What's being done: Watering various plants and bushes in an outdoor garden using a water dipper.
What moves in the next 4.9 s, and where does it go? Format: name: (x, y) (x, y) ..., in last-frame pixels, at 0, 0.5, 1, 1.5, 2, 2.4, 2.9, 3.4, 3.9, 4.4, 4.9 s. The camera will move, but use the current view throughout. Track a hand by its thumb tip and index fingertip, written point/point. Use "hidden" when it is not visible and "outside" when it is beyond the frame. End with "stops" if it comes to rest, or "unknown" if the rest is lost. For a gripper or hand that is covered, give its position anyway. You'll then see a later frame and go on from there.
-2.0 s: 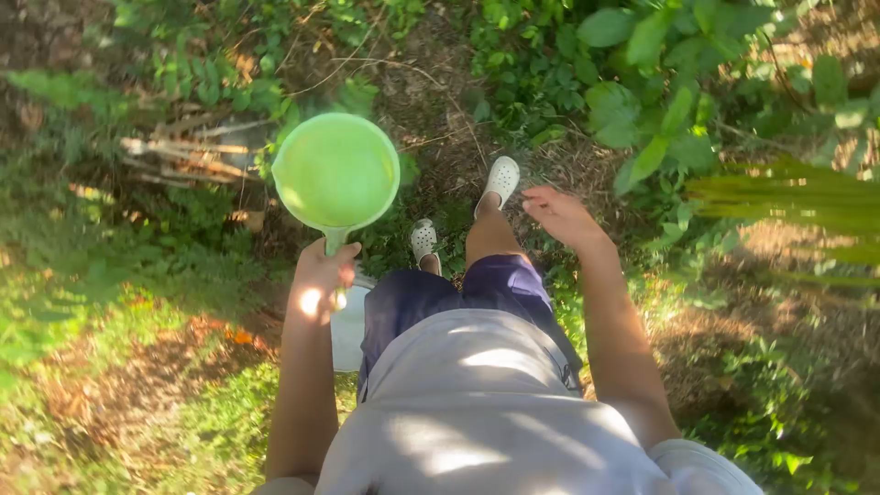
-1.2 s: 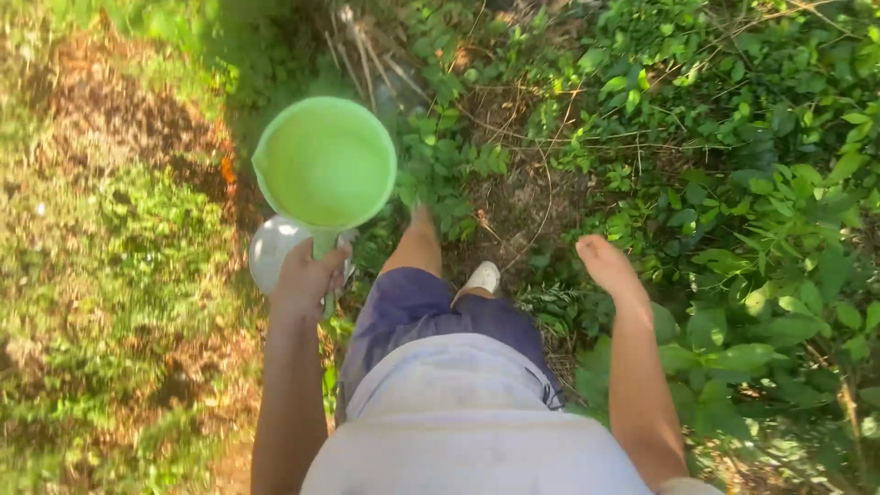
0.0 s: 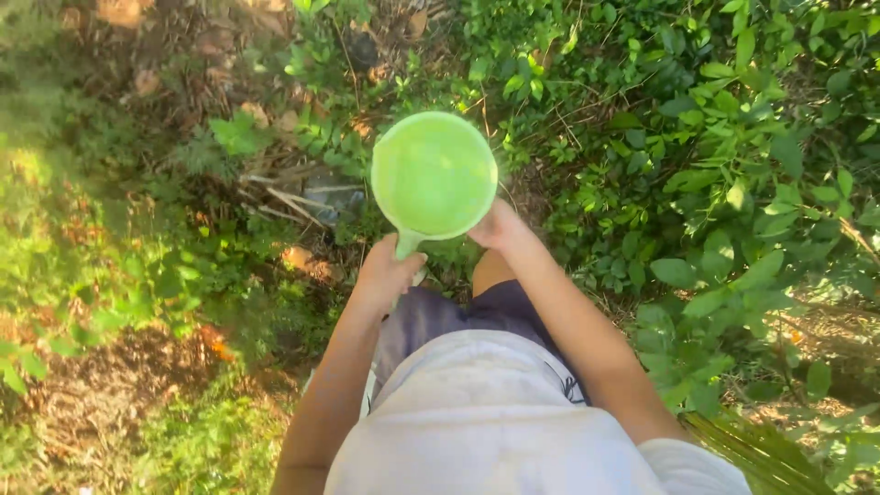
green plastic water dipper: (433, 179) (297, 187) (335, 341) (418, 494) outside outside outside outside outside outside outside
left hand: (423, 256)/(418, 247) (354, 250)/(343, 247) (420, 345)/(413, 352) (490, 465)/(489, 458) outside outside outside outside outside outside outside
right hand: (470, 189)/(456, 188) (577, 39)/(583, 25) (375, 142)/(377, 163) (357, 404)/(365, 410) outside outside outside outside outside outside outside

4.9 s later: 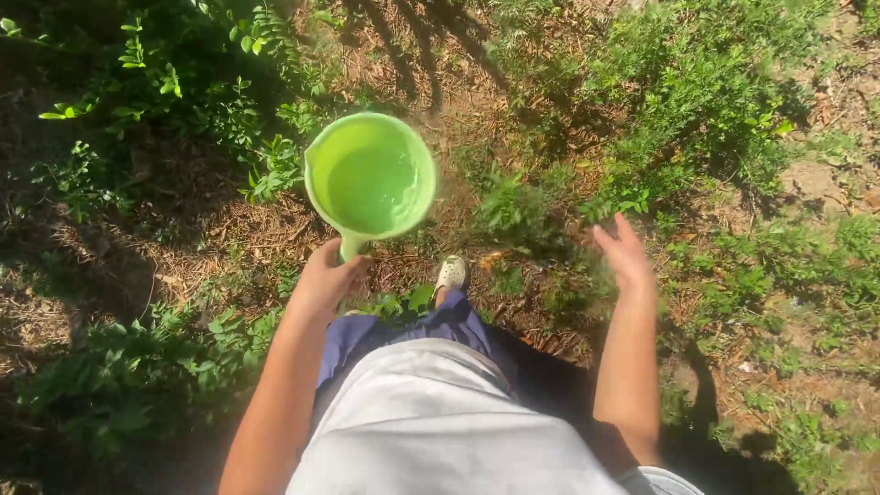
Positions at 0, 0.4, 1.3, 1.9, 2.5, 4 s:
green plastic water dipper: (370, 179) (364, 173) (221, 152) outside outside outside
left hand: (370, 260)/(368, 252) (370, 254)/(364, 249) (264, 216)/(260, 217) outside outside outside
right hand: (581, 232)/(613, 218) (577, 246)/(581, 254) (486, 102)/(477, 111) outside outside outside

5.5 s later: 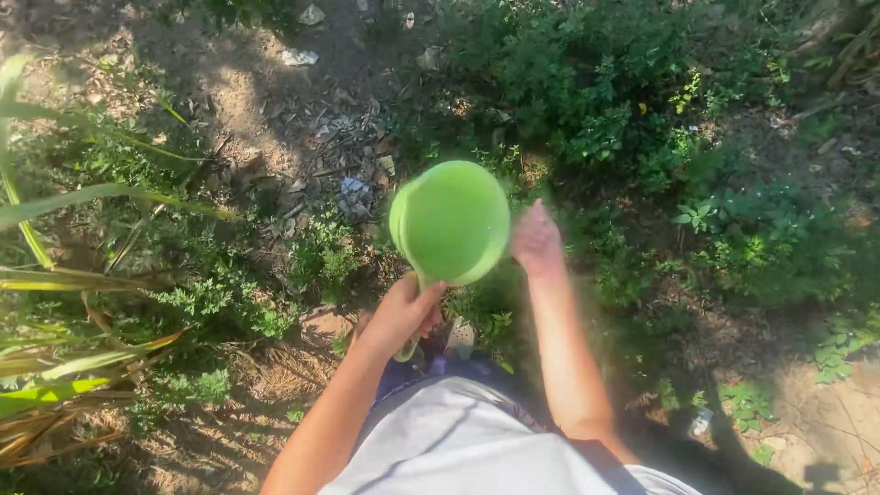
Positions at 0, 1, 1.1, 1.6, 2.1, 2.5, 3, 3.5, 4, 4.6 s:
green plastic water dipper: (450, 226) outside outside outside outside outside outside (644, 31) outside outside
left hand: (441, 287)/(438, 294) outside outside outside outside outside outside outside outside outside
right hand: (542, 204)/(539, 218) (550, 100)/(543, 91) (541, 47)/(535, 41) outside outside outside outside (619, 37)/(623, 39) outside outside

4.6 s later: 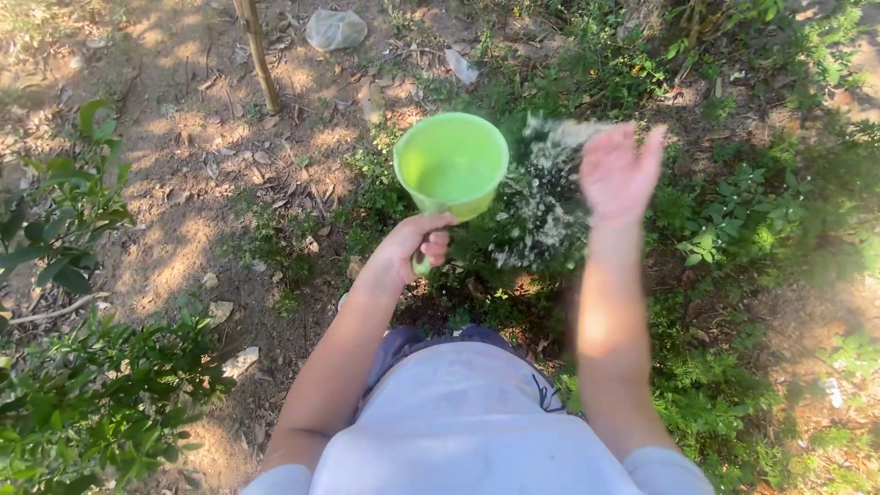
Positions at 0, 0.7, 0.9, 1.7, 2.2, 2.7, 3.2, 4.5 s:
green plastic water dipper: (450, 168) (481, 187) (522, 193) (662, 230) (580, 230) (541, 205) (411, 141) (491, 266)
left hand: (451, 220)/(449, 220) (466, 251)/(463, 249) (495, 252)/(503, 252) (489, 94)/(495, 112) (520, 242)/(531, 269) (490, 261)/(477, 216) (404, 216)/(367, 180) (443, 267)/(435, 268)
right hand: (651, 130)/(618, 137) (552, 236)/(541, 226) (557, 221)/(534, 200) (692, 272)/(678, 244) (613, 270)/(588, 237) (544, 241)/(524, 240) (663, 139)/(658, 128) (488, 347)/(507, 341)

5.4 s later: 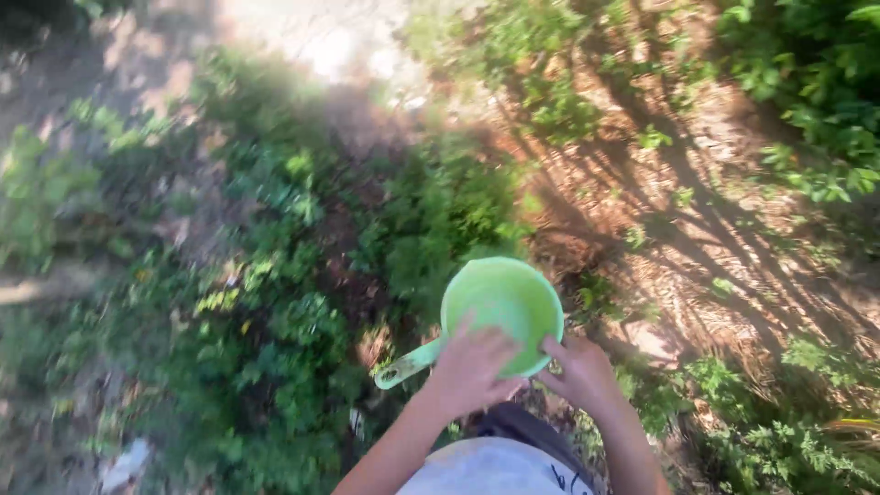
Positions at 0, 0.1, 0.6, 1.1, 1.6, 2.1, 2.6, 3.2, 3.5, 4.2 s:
green plastic water dipper: (499, 318) (537, 287) (646, 129) outside outside outside outside outside outside outside
left hand: (514, 370)/(507, 333) (542, 357)/(542, 331) (601, 175)/(607, 161) outside outside outside outside outside outside outside
right hand: (538, 371)/(545, 350) (564, 339)/(576, 317) (633, 183)/(645, 171) (702, 20)/(714, 14) outside outside outside outside outside outside

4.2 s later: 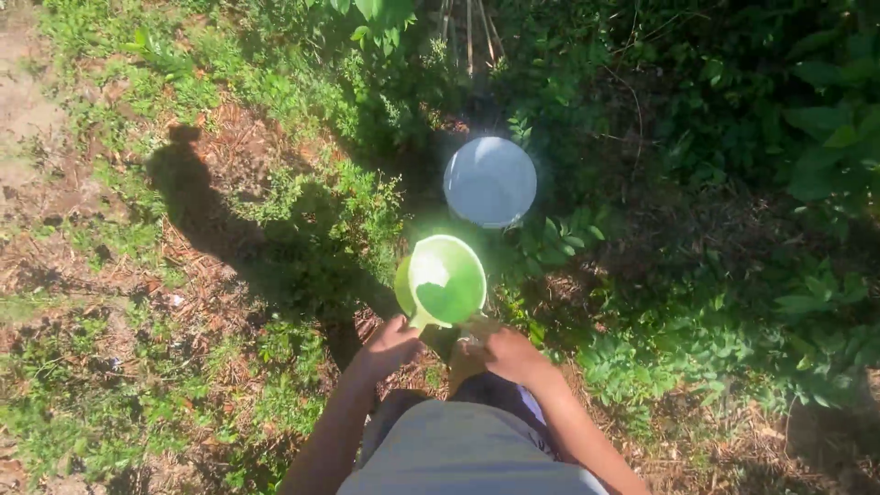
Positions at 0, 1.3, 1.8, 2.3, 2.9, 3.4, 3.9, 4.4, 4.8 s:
green plastic water dipper: (441, 282) (486, 195) (492, 185) (491, 205) (534, 147) (574, 257) (543, 395) outside outside
left hand: (419, 337)/(417, 334) (466, 215)/(471, 212) (464, 201)/(471, 191) (470, 219)/(471, 223) (472, 158)/(488, 165) (501, 196)/(506, 220) (500, 352)/(492, 352) outside outside
right hand: (468, 359)/(459, 333) (490, 260)/(492, 259) (518, 205)/(541, 207) (520, 212)/(534, 212) (530, 307)/(535, 318) (541, 285)/(553, 298) (485, 444)/(513, 455) outside outside

